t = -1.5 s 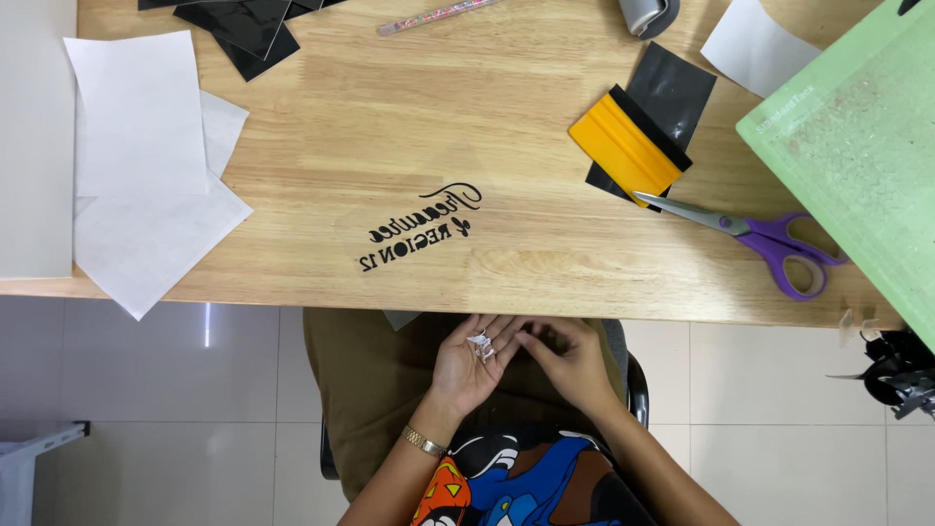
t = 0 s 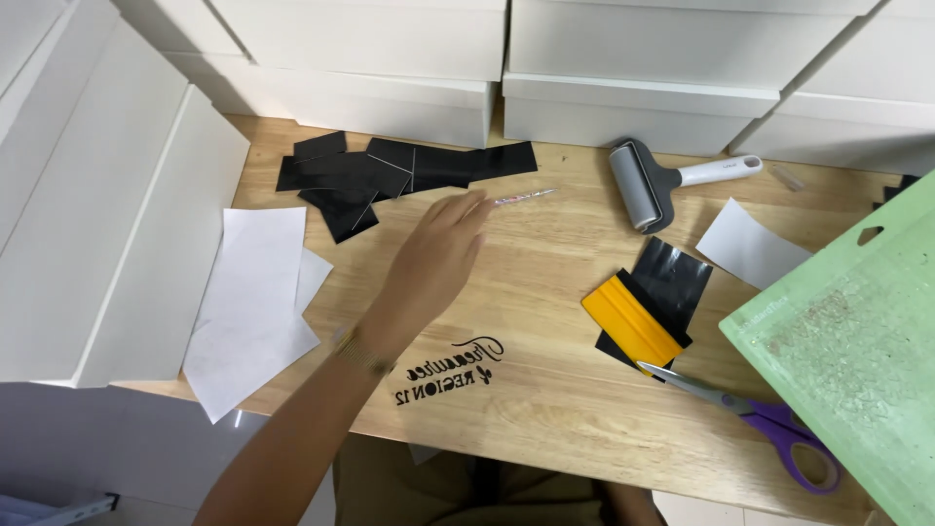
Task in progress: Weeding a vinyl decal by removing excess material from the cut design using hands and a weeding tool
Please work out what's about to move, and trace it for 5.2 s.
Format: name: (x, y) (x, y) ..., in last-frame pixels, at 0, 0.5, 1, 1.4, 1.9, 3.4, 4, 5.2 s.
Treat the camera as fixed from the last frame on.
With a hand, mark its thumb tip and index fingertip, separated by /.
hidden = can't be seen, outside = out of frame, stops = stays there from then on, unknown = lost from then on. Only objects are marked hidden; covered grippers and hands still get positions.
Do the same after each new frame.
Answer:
glittery weeding pen: (514, 199) (549, 281) (610, 493) (591, 505) (557, 487) stops
clear sheet with black vinyl lettering: (449, 374) (449, 375) (450, 377) (530, 416) stops
left hand: (478, 241)/(492, 202) (499, 318)/(518, 303) (416, 435)/(368, 380) (492, 462)/(458, 399) (499, 443)/(473, 394) (489, 435)/(474, 397) stops

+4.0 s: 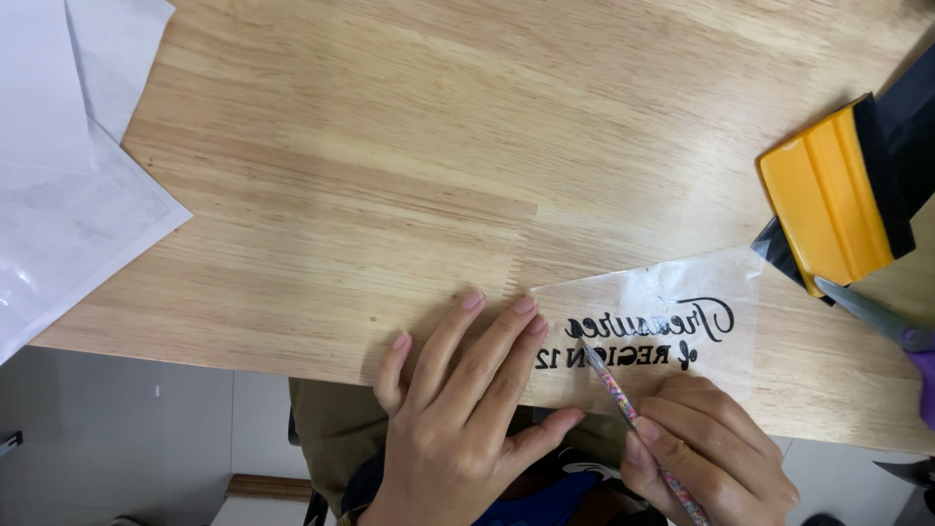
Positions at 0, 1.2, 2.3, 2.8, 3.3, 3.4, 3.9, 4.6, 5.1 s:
glittery weeding pen: (649, 441) (655, 438) (652, 440) (661, 445) (703, 465) (714, 464) (731, 473) (753, 472) (762, 463)
left hand: (583, 405)/(542, 323) (582, 407)/(544, 323) (585, 409)/(546, 321) (590, 408)/(555, 326) (603, 459)/(567, 331) (591, 461)/(560, 338) (610, 339)/(615, 329) outside outside
right hand: (621, 438)/(643, 425) (630, 438)/(650, 423) (623, 427)/(643, 419) (622, 424)/(645, 418) (673, 446)/(691, 436) (681, 451)/(697, 431) (699, 460)/(703, 435) (711, 453)/(710, 426) (725, 444)/(714, 415)

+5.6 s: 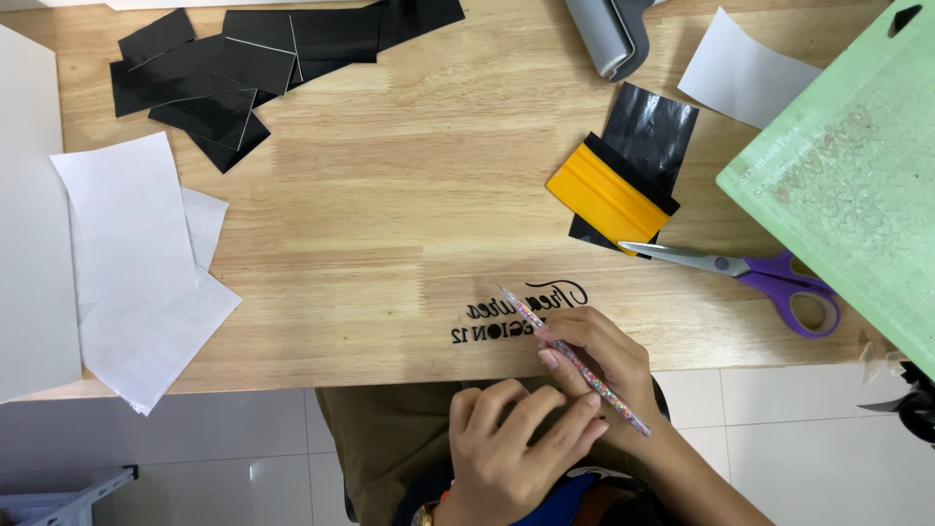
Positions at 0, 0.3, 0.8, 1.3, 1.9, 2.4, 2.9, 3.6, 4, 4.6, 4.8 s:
glittery weeding pen: (576, 361) (577, 361) (585, 379) (571, 370) (556, 361) (554, 359) (553, 358) (560, 357) stops
left hand: (602, 418)/(596, 403) (605, 430)/(603, 414) (492, 347)/(459, 301) (488, 341)/(457, 301) (476, 329)/(455, 293) stops
right hand: (545, 353)/(538, 340) (546, 353)/(539, 341) (550, 366)/(548, 357) (711, 396)/(708, 405) (530, 358)/(544, 350) (537, 364)/(549, 357) stops

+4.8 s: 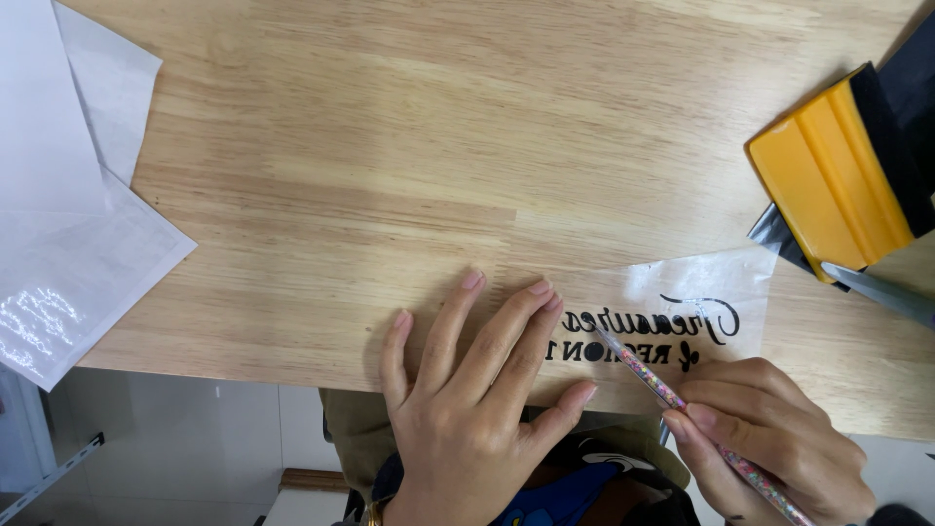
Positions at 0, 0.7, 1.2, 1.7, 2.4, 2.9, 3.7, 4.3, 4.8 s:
glittery weeding pen: (701, 424) (698, 424) (694, 422) (696, 426) (751, 422) (766, 428) (770, 430) (772, 433) outside
left hand: (592, 373)/(561, 301) (592, 371)/(560, 299) (595, 375)/(579, 313) (593, 374)/(584, 315) (590, 501)/(533, 419) outside/(773, 521) outside/(778, 491) outside/(707, 464) (613, 407)/(510, 323)
right hand: (658, 417)/(689, 419) (655, 417)/(686, 417) (653, 413)/(682, 416) (649, 419)/(681, 417) (702, 401)/(728, 396) (710, 404)/(741, 406) (710, 407)/(739, 407) (718, 410)/(747, 415) outside

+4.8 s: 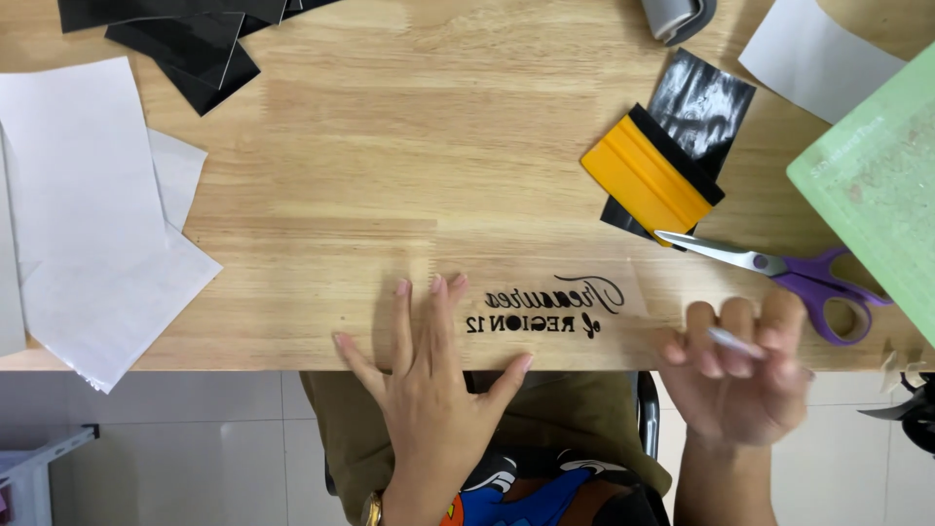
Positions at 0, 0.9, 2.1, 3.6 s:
glittery weeding pen: (738, 343) (587, 382) (588, 382) (602, 375)
left hand: (530, 352)/(435, 284) (516, 334)/(431, 274) stops
right hand: (783, 360)/(774, 349) (555, 366)/(571, 369) (554, 364)/(573, 368) (567, 364)/(585, 365)

